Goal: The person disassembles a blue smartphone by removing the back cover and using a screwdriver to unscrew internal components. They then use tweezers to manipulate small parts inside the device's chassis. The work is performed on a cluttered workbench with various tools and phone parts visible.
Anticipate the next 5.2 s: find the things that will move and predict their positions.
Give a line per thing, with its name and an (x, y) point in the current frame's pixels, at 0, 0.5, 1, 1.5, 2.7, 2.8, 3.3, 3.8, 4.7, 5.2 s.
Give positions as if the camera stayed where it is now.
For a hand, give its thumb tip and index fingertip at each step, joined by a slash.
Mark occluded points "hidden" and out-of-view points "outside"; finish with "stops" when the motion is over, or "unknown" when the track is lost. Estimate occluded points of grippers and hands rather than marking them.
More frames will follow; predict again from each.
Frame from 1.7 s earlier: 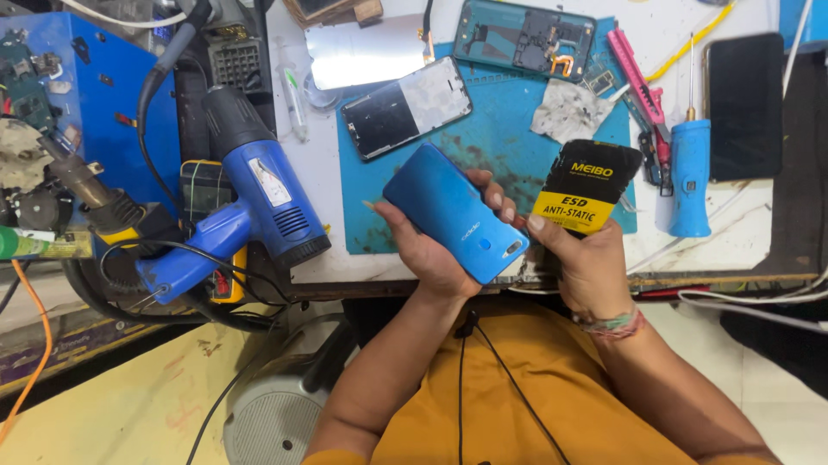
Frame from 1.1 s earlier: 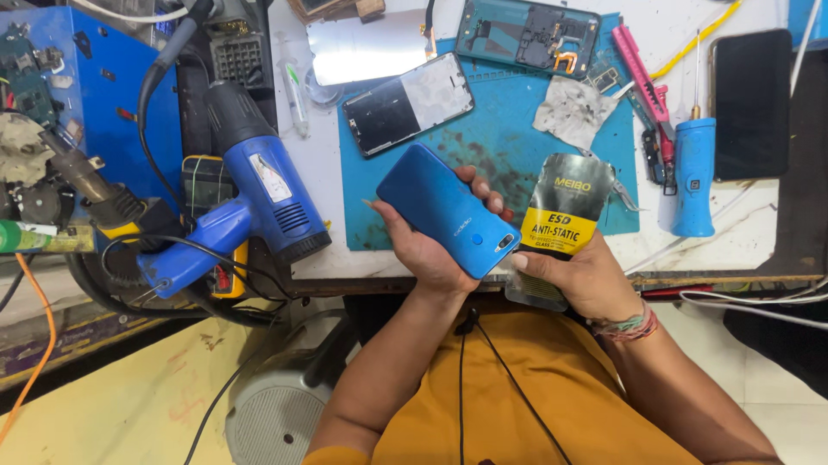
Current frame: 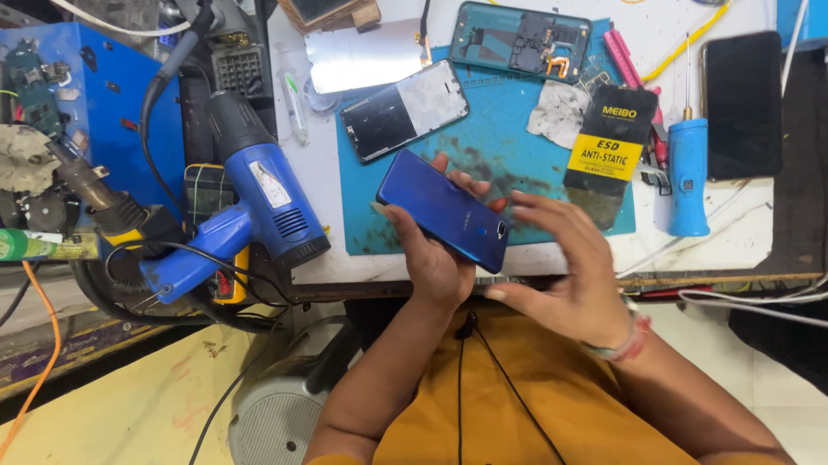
blue smartphone body: (441, 214) (463, 219) (464, 223) (458, 230) (472, 239) (471, 241) (465, 241) (462, 242) (456, 230) (457, 228)
phone back cover, blue outside and black inside: (444, 209) (467, 200) (481, 191) (487, 190) (504, 203) (510, 200) (538, 190) (559, 183) (559, 170) (556, 172)
left hand: (385, 215)/(443, 160) (460, 204)/(453, 168) (484, 225)/(463, 174) (479, 235)/(478, 224) (490, 238)/(475, 188) (488, 240)/(476, 190) (483, 241)/(469, 191) (478, 243)/(461, 188) (466, 234)/(454, 177) (471, 211)/(454, 181)
right hand: (498, 292)/(522, 214) (522, 233)/(519, 208) (509, 221)/(513, 211) (510, 216)/(517, 211) (506, 215)/(505, 202) (509, 212)/(513, 214) (516, 203)/(517, 207) (526, 200)/(524, 205) (530, 191)/(525, 193) (525, 190)/(518, 187)

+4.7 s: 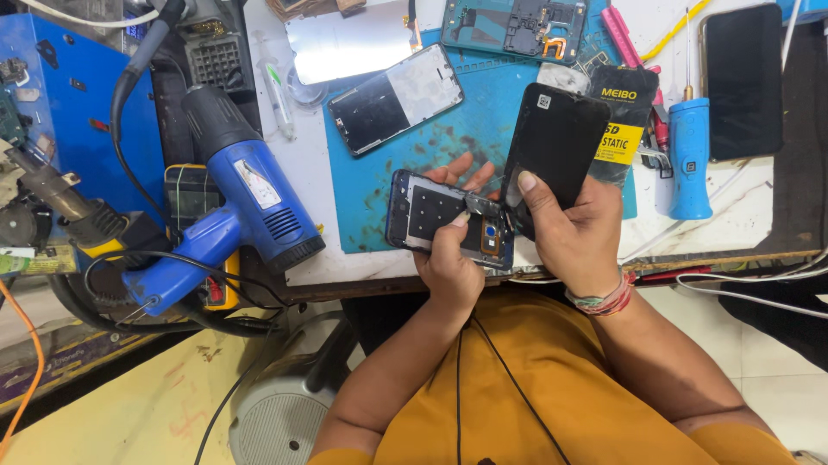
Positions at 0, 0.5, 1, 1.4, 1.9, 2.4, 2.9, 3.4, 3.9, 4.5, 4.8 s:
blue smartphone body: (449, 221) (449, 219) (447, 217) (441, 217) (427, 221) (411, 224) (421, 227) (427, 227) (434, 230) (432, 228) (428, 229)
phone back cover, blue outside and black inside: (554, 155) (551, 157) (558, 154) (573, 150) (587, 148) (592, 61) (569, 60) stops
fingerprint sensor with orange flex cable: (490, 235) (489, 235) (487, 234) (481, 232) (472, 236) (449, 246) (467, 251) (462, 254) (475, 256) (471, 251) (471, 247)
small black adhesive film piece: (483, 205) (485, 206) (486, 206) (480, 205) (471, 206) (449, 216) (469, 213) (645, 64) (611, 50) stops
left hand: (459, 224)/(444, 165) (463, 201)/(445, 169) (464, 203)/(446, 168) (458, 204)/(437, 169) (442, 209)/(421, 165) (413, 217)/(409, 163) (438, 223)/(433, 173) (429, 223)/(436, 171) (450, 229)/(450, 175) (434, 223)/(442, 173) (440, 224)/(437, 173)
right hand: (524, 177)/(519, 179) (520, 177)/(512, 173) (531, 175)/(526, 177) (546, 170)/(539, 170) (563, 161)/(562, 160) (608, 71)/(670, 13) (473, 213)/(474, 202) (639, 99)/(643, 78) (481, 224)/(487, 195) (578, 152)/(585, 131) (490, 235)/(494, 225)

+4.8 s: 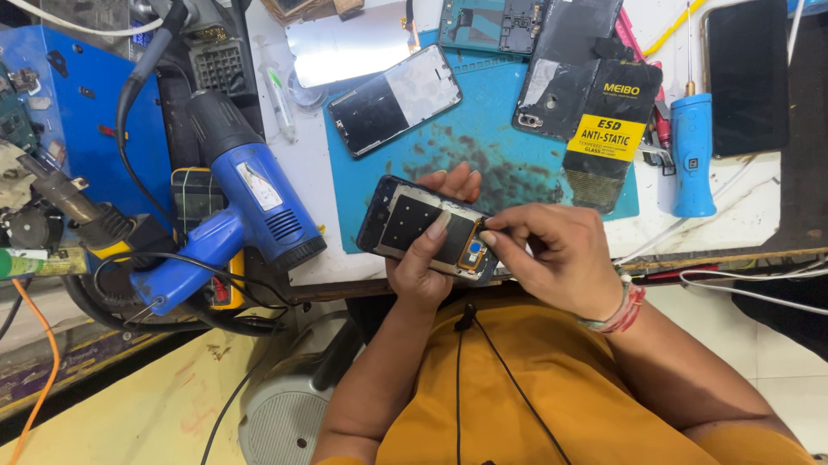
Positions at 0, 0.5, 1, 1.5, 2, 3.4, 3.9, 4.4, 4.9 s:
blue smartphone body: (430, 230) (429, 230) (434, 211) (526, 169) (326, 238) (467, 249) (480, 209) (471, 207) (471, 207)
light blue electric screwdriver: (692, 155) (692, 155) (692, 155) (692, 155) (692, 155) (650, 168) (748, 191) (568, 253) (542, 277)
fingerprint sensor with orange flex cable: (474, 248) (471, 242) (478, 224) hidden hidden (500, 69) stops
left hand: (442, 225)/(439, 175) (447, 224)/(440, 178) (449, 206)/(443, 162) (515, 161)/(553, 100) (344, 220)/(331, 194) (457, 265)/(466, 231) (474, 229)/(479, 190) (469, 233)/(464, 188) (472, 237)/(465, 189)
right hand: (492, 236)/(496, 226) (480, 232)/(484, 219) (493, 203)/(502, 203) (537, 122)/(506, 108) (397, 193)/(395, 185) (635, 171)/(672, 144) (715, 172)/(753, 144) (557, 259)/(584, 225) (534, 283)/(558, 251)

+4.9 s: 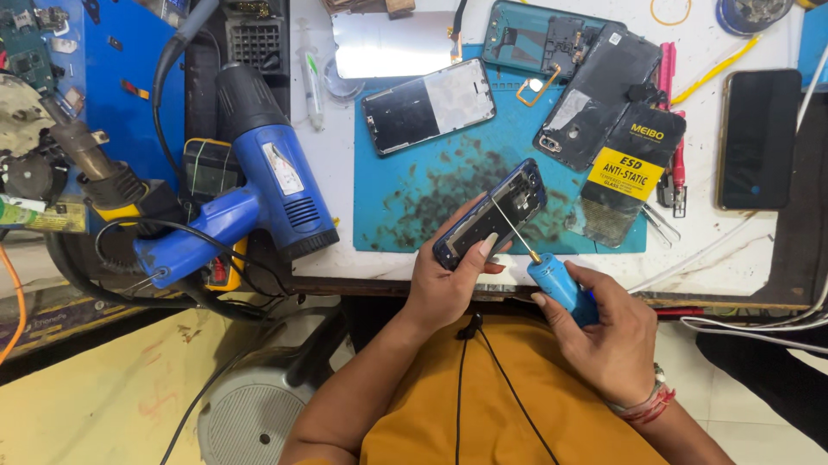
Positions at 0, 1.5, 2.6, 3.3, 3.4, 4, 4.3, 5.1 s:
light blue electric screwdriver: (563, 291) (539, 301) (527, 309) (523, 313) (522, 312) (517, 308) (518, 304) (533, 323)
left hand: (487, 245)/(484, 197) (491, 245)/(490, 197) (506, 263)/(487, 193) (507, 258)/(482, 189) (507, 260)/(478, 187) (500, 236)/(486, 194) (502, 240)/(483, 198) (507, 245)/(480, 195)
right hand: (540, 297)/(567, 268) (523, 314)/(539, 282) (516, 323)/(535, 290) (512, 329)/(522, 296) (513, 330)/(520, 296) (511, 326)/(516, 293) (509, 319)/(520, 287) (522, 335)/(541, 299)

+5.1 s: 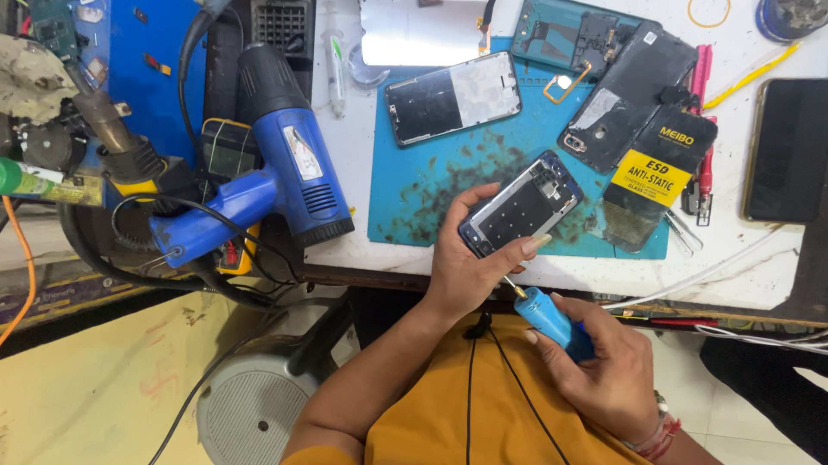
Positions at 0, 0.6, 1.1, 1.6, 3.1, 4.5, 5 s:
blue smartphone body: (520, 209) (518, 207) (514, 207) (510, 205) stops
light blue electric screwdriver: (552, 323) (552, 323) (600, 306) (564, 319) (572, 317) (561, 315) (558, 317)
left hand: (528, 243)/(502, 191) (520, 237)/(503, 192) (457, 198)/(485, 180) (468, 202)/(480, 180) stops
right hand: (535, 336)/(557, 300) (532, 338)/(554, 304) (578, 315)/(604, 288) (547, 326)/(573, 297) (558, 330)/(572, 300) (547, 330)/(558, 298) (542, 333)/(555, 302)

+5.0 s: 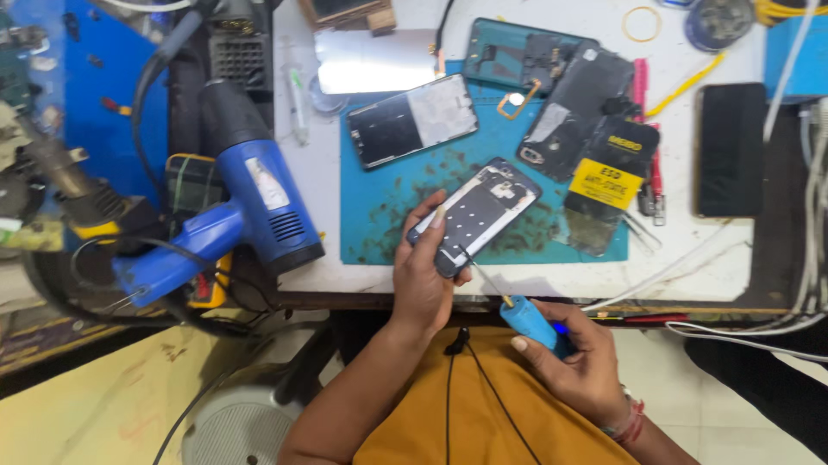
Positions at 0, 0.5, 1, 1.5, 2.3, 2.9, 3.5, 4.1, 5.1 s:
light blue electric screwdriver: (534, 325) (537, 329) (534, 332) (530, 331) (530, 338) (526, 336) (523, 336) (585, 294) (577, 305)
left hand: (434, 218)/(443, 194) (436, 216)/(446, 194) (435, 218)/(447, 196) (436, 216)/(447, 195) (395, 231)/(448, 198) (390, 236)/(445, 195) (395, 244)/(449, 198) (431, 228)/(435, 202) (428, 229)/(435, 200)
right hand: (520, 342)/(530, 311) (523, 343)/(532, 310) (519, 346)/(530, 313) (517, 347)/(528, 314) (516, 353)/(531, 316) (510, 350)/(523, 315) (508, 351)/(522, 316) (564, 297)/(592, 272) (556, 308)/(582, 282)

